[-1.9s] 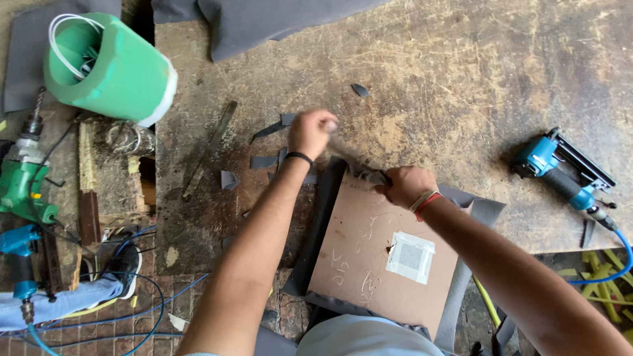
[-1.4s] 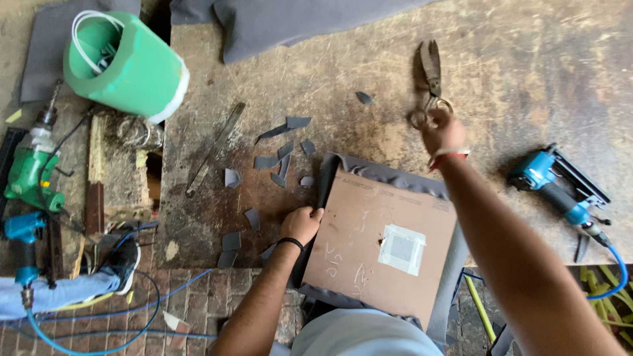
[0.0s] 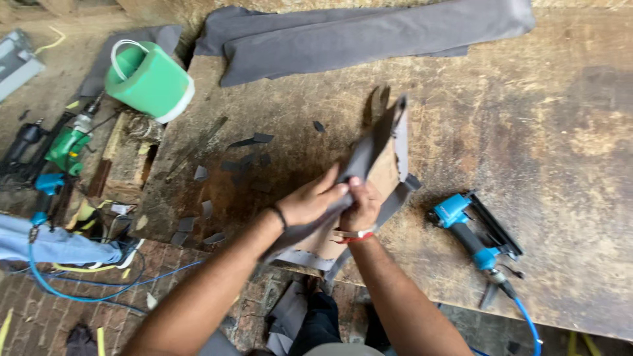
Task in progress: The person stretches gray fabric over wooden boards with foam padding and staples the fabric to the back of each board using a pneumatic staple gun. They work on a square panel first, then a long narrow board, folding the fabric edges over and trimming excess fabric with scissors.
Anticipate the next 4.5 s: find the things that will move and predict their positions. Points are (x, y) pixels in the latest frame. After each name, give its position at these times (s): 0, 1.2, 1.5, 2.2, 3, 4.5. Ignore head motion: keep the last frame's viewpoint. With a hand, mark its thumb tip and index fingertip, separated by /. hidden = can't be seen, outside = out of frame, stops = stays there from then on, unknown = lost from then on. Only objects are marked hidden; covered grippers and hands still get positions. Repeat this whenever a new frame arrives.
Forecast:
square board covered in gray fabric: (341, 193) (353, 193) (351, 193) (356, 198) (366, 209) (353, 206)
blue pneumatic staple gun: (475, 232) (388, 212) (431, 208) (509, 250) (509, 250) (488, 237)
left hand: (343, 181)/(344, 156) (339, 199)/(336, 159) (336, 199)/(331, 159) (373, 162)/(364, 133) (436, 132)/(431, 145) (397, 129)/(394, 123)
right hand: (356, 178)/(347, 181) (384, 228)/(393, 226) (416, 225)/(429, 222) (442, 202)/(449, 193) (424, 137)/(432, 142) (456, 245)/(490, 230)

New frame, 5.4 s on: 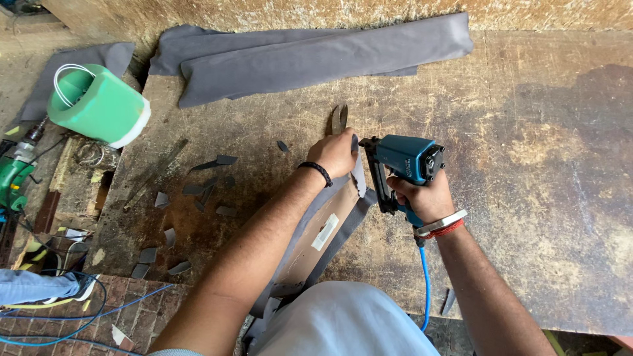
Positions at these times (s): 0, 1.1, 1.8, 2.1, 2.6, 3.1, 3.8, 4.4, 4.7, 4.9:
square board covered in gray fabric: (316, 227) (310, 230) (311, 227) (312, 225) (309, 227) (348, 187) (378, 177) (363, 172) (360, 166) (356, 167)
blue pneumatic staple gun: (402, 168) (388, 195) (382, 180) (375, 195) (352, 231) (436, 232) (440, 266) stops
left hand: (352, 157)/(352, 139) (333, 174)/(343, 140) (333, 189)/(339, 139) (341, 197)/(343, 131) (309, 231)/(314, 165) (337, 183)/(345, 135) (335, 222)/(333, 196) (306, 209)/(298, 183) (316, 204)/(313, 183) (317, 207)/(308, 177)
right hand: (390, 181)/(394, 170) (385, 215)/(383, 187) (380, 198)/(391, 186) (372, 214)/(383, 210) (346, 244)/(356, 232) (417, 240)/(436, 212) (339, 212)/(333, 211) (322, 210)/(317, 218) (331, 217)/(329, 218) (399, 235)/(419, 220)

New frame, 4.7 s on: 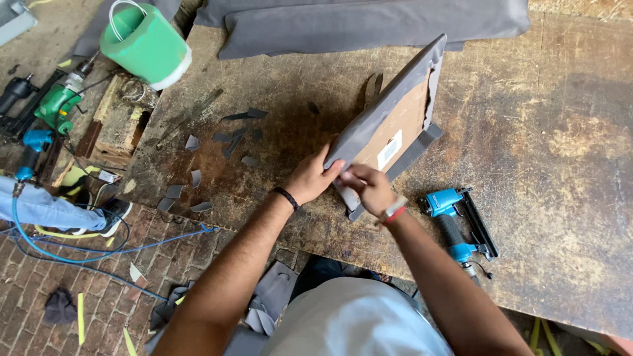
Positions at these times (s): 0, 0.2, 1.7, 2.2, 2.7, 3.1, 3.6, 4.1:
square board covered in gray fabric: (390, 131) (386, 131) (398, 130) (395, 131) (396, 132) (395, 131) (415, 140) (383, 115)
blue pneumatic staple gun: (457, 222) (457, 222) (405, 172) (420, 149) (394, 174) (395, 180) (458, 209) (458, 209)
left hand: (340, 162)/(340, 143) (341, 165)/(336, 136) (373, 138)/(379, 110) (364, 156)/(378, 101) (362, 123)/(371, 107) (367, 132)/(367, 115) (394, 176)/(395, 136) (291, 119)/(322, 120)
right hand: (353, 178)/(350, 180) (416, 211)/(440, 199) (390, 185)/(398, 167) (405, 165)/(414, 158) (380, 189)/(390, 180) (389, 196)/(403, 200) (443, 182)/(455, 148) (470, 93)/(493, 80)

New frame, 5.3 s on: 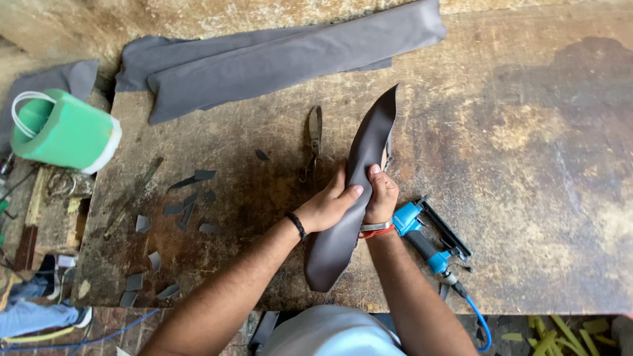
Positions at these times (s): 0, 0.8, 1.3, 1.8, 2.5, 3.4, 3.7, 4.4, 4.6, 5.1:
square board covered in gray fabric: (356, 188) (347, 183) (344, 186) (346, 250) (348, 246) (318, 236) (324, 238) (325, 238) (325, 239) (321, 242)
blue pneumatic staple gun: (429, 235) (420, 213) (414, 199) (452, 239) (452, 239) (452, 239) (435, 231) (415, 177) (415, 175) (388, 221)
left hand: (361, 186)/(348, 150) (342, 189)/(326, 153) (332, 196)/(321, 156) (382, 161)/(395, 154) (411, 166)/(412, 170) (355, 156)/(357, 149) (358, 162)/(356, 152) (358, 169)/(353, 142) (358, 169)/(352, 142) (346, 177)/(345, 149)
right hand: (376, 168)/(367, 177) (403, 215)/(408, 210) (396, 207)/(403, 199) (405, 207)/(412, 194) (411, 175)/(408, 188) (365, 164)/(355, 173) (407, 254)/(429, 225) (394, 189)/(397, 179) (395, 187)/(400, 178) (377, 237)/(382, 226)

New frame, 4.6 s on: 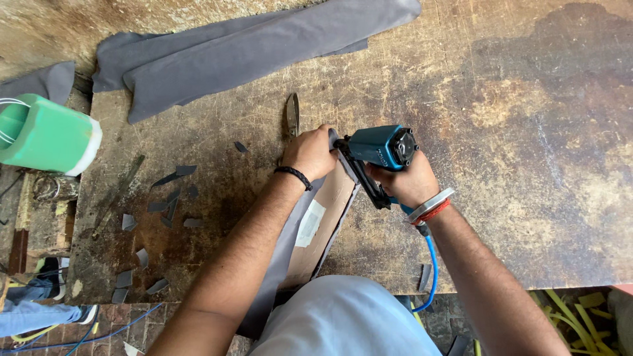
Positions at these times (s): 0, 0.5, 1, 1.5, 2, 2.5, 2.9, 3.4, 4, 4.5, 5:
square board covered in gray fabric: (305, 227) (298, 231) (301, 230) (303, 229) (309, 224) (315, 209) (347, 171) (352, 174) (344, 167) (337, 162) (342, 155)
blue pneumatic staple gun: (376, 156) (356, 205) (371, 177) (370, 188) (350, 219) (395, 205) (421, 225) stops
left hand: (333, 156)/(327, 128) (319, 164)/(319, 135) (323, 181)/(323, 132) (321, 201)/(316, 150) (305, 231)/(304, 167) (308, 210)/(313, 157) (329, 196)/(326, 152) (311, 243)/(296, 192) (297, 208)/(301, 190) (285, 208)/(294, 187) (302, 206)/(295, 179)
right hand: (368, 171)/(374, 162) (353, 222)/(358, 211) (366, 190)/(373, 180) (362, 202)/(367, 188) (350, 236)/(364, 229) (392, 220)/(405, 203) (373, 227)/(383, 186) (324, 210)/(316, 212) (319, 210)/(323, 209) (301, 203)/(297, 212) (308, 211)/(308, 215)

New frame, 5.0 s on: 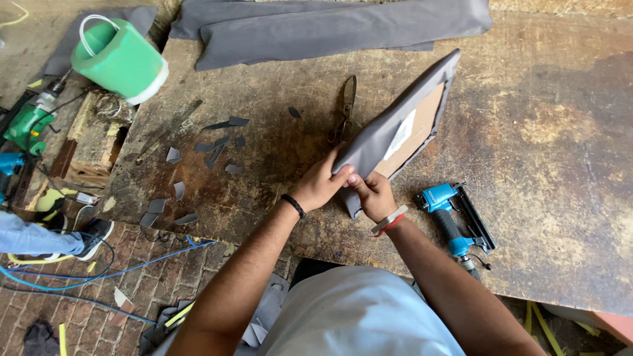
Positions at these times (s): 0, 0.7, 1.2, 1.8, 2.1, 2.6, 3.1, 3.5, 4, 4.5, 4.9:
square board covered in gray fabric: (398, 131) (394, 133) (399, 135) (399, 136) (413, 140) (426, 146) (413, 137) (400, 139) stops
blue pneumatic staple gun: (455, 218) (450, 208) (390, 203) (442, 206) (448, 222) (448, 222) (448, 222) (442, 214) (440, 174) (424, 170) (412, 187)
left hand: (350, 168)/(346, 145) (347, 170)/(344, 144) (350, 176)/(346, 145) (352, 177)/(346, 142) (379, 153)/(386, 131) (412, 165)/(419, 128) (391, 163)/(397, 120) (375, 159)/(390, 113) (374, 157)/(390, 110) (365, 162)/(386, 111) (380, 150)/(386, 111)
right hand: (350, 177)/(347, 183) (435, 221)/(460, 198) (385, 223)/(390, 218) (420, 214)/(437, 190) (425, 164)/(406, 171) (433, 161)/(418, 159) (410, 152)/(397, 156) (410, 230)/(440, 217) (427, 200)/(431, 194) (408, 194)/(414, 193) (397, 212)/(402, 211)

